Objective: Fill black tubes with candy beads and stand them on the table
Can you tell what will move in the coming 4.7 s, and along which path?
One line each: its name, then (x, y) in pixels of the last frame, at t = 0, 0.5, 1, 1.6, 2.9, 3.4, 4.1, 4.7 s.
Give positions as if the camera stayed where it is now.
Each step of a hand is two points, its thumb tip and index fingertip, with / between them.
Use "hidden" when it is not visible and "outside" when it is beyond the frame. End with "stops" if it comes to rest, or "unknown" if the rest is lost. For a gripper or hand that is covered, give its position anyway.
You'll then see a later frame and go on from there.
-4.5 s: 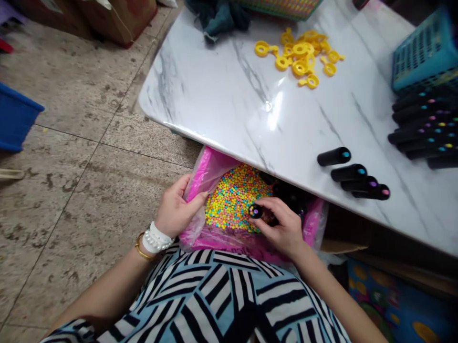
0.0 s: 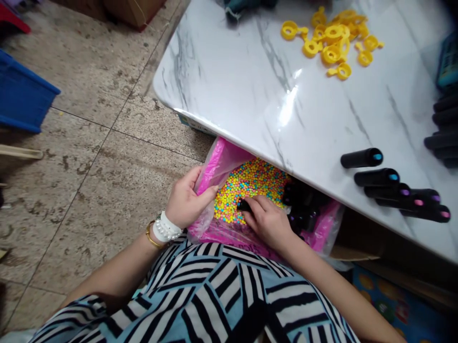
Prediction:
pink basket of candy beads: (263, 200) (261, 199) (268, 204) (264, 211) hidden (391, 234) stops
black tube with blue dot: (361, 158) (361, 158) (361, 158) (361, 158) (361, 158) (364, 148) hidden hidden
black tube with pink dot: (400, 202) (400, 202) (400, 202) (400, 202) (400, 202) (400, 202) (406, 183) hidden
black tube with purple dot: (424, 197) (424, 197) (424, 197) (424, 197) (424, 197) (424, 197) (432, 180) hidden
black tube with pink dot: (427, 212) (427, 212) (427, 212) (427, 212) (427, 212) (427, 212) outside hidden
black tube with blue dot: (245, 205) (251, 212) (263, 208) (349, 214) (374, 230) (404, 202) (427, 196) hidden
right hand: (245, 211)/(243, 200) (253, 217)/(251, 205) (266, 214)/(263, 205) (336, 217)/(356, 207) (364, 232)/(383, 225) (401, 211)/(428, 212) (411, 193)/(457, 175) outside

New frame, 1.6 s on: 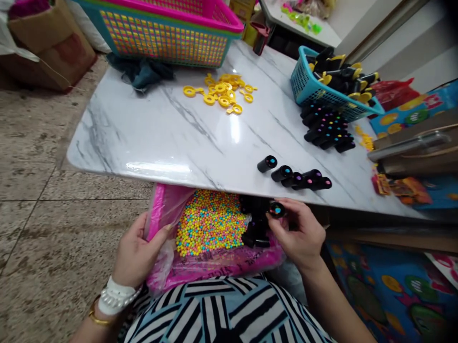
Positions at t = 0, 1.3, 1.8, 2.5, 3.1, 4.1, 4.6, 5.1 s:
pink basket of candy beads: (215, 234) hidden (272, 224) (272, 224) (272, 224) (272, 224) (216, 231) (210, 233)
black tube with pink dot: (303, 183) (303, 183) (303, 183) (306, 171) hidden hidden hidden hidden
black tube with purple dot: (313, 175) (313, 175) (313, 175) (323, 164) hidden hidden hidden hidden
black tube with pink dot: (321, 183) (321, 183) (321, 183) (329, 165) hidden hidden hidden hidden
black tube with blue dot: (277, 210) (298, 214) (308, 185) (319, 176) hidden hidden hidden hidden
right hand: (272, 215)/(278, 203) (294, 218)/(301, 208) (308, 193)/(324, 187) (311, 177)/(324, 159) (338, 155)/(354, 138) (340, 170)/(355, 171) (265, 226)/(264, 222) (233, 231)/(237, 227)

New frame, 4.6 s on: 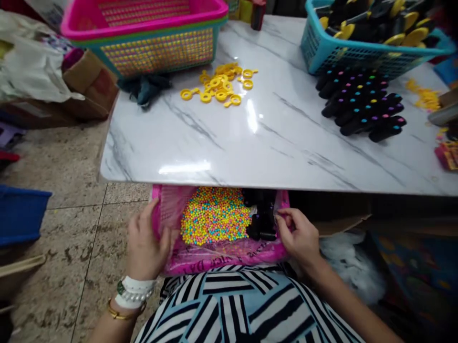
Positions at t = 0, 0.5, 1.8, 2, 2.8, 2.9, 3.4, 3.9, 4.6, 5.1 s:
pink basket of candy beads: (222, 226) (215, 228) (206, 224) (207, 226) (208, 227) (206, 226) (201, 225) (213, 225) (208, 225) (217, 225)
black tube with purple dot: hidden (244, 218) (223, 224) (248, 214) (289, 159) stops
black tube with purple dot: hidden hidden hidden hidden (250, 205) (242, 211) (223, 232) (275, 217) (219, 235) (264, 220)
left hand: (170, 223)/(156, 200) (170, 235)/(159, 219) (174, 227)/(169, 214) (175, 226)/(170, 214) (178, 230)/(172, 216) (178, 230)/(172, 215) (177, 231)/(172, 216) (178, 228)/(171, 214) stops
right hand: (279, 218)/(278, 214) (248, 224)/(251, 220) (228, 229)/(221, 219) (245, 217)/(242, 205) (252, 209)/(252, 200) (245, 214)/(241, 205) (226, 233)/(219, 228) (273, 218)/(274, 205) (222, 236)/(215, 232) (266, 227)/(267, 214)

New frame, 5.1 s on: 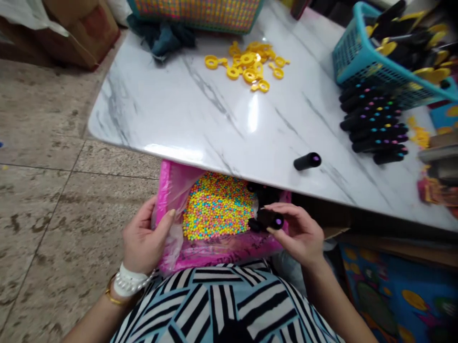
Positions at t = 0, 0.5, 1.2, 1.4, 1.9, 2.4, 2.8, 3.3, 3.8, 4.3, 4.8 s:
black tube with purple dot: (271, 219) (325, 169) stops
black tube with purple dot: hidden hidden (237, 220) (230, 222) (212, 225) (266, 221) (338, 174) stops
black tube with pink dot: hidden hidden hidden hidden hidden hidden hidden (264, 226) (241, 215) (233, 219) (212, 219)
right hand: (271, 227)/(276, 214) (325, 189)/(338, 179) (246, 225)/(235, 215) (233, 226)/(227, 216) (219, 226)/(210, 219) (265, 226)/(267, 213) (333, 183)/(344, 176) (268, 230)/(264, 223) (247, 221)/(249, 211) (234, 229)/(240, 207) (219, 221)/(215, 213)

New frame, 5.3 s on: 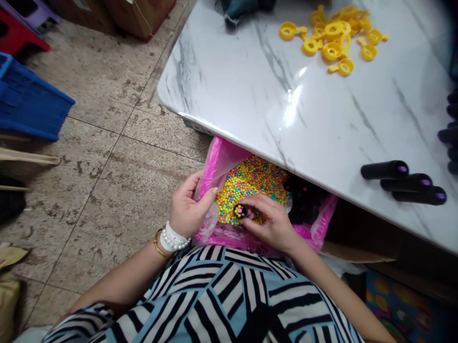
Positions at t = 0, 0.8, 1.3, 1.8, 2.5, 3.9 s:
pink basket of candy beads: (262, 197) (260, 202) (255, 209) (261, 205) (260, 200) (263, 205)
black tube with pink dot: (243, 211) (247, 215) (425, 217) (426, 201) stops
black tube with blue dot: hidden hidden hidden hidden (259, 214) (309, 225)
right hand: (244, 216)/(237, 204) (248, 219)/(241, 210) (406, 217)/(423, 215) (323, 225)/(324, 219) (266, 221)/(263, 208) (314, 234)/(311, 220)

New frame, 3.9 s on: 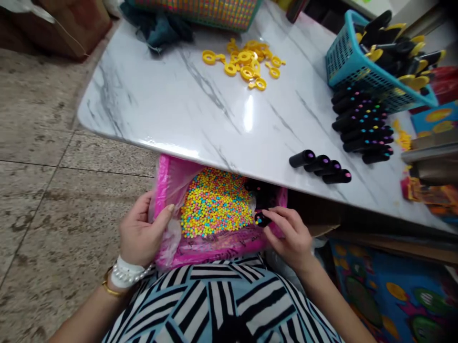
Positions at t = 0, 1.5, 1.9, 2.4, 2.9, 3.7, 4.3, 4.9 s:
pink basket of candy beads: (220, 212) (212, 216) (216, 215) (220, 209) (217, 206) (219, 213) (222, 207) (214, 206)
black tube with blue dot: (263, 219) (351, 177) stops
black tube with purple dot: hidden hidden hidden (219, 210) (197, 217) (289, 160) stops
black tube with pink dot: hidden hidden hidden hidden hidden hidden (229, 210) (197, 220)
right hand: (270, 226)/(263, 214) (346, 187)/(358, 176) (262, 213)/(268, 202) (225, 216)/(219, 207) (205, 221)/(194, 214) (286, 178)/(291, 186) (235, 212)/(228, 200) (199, 224)/(190, 214)

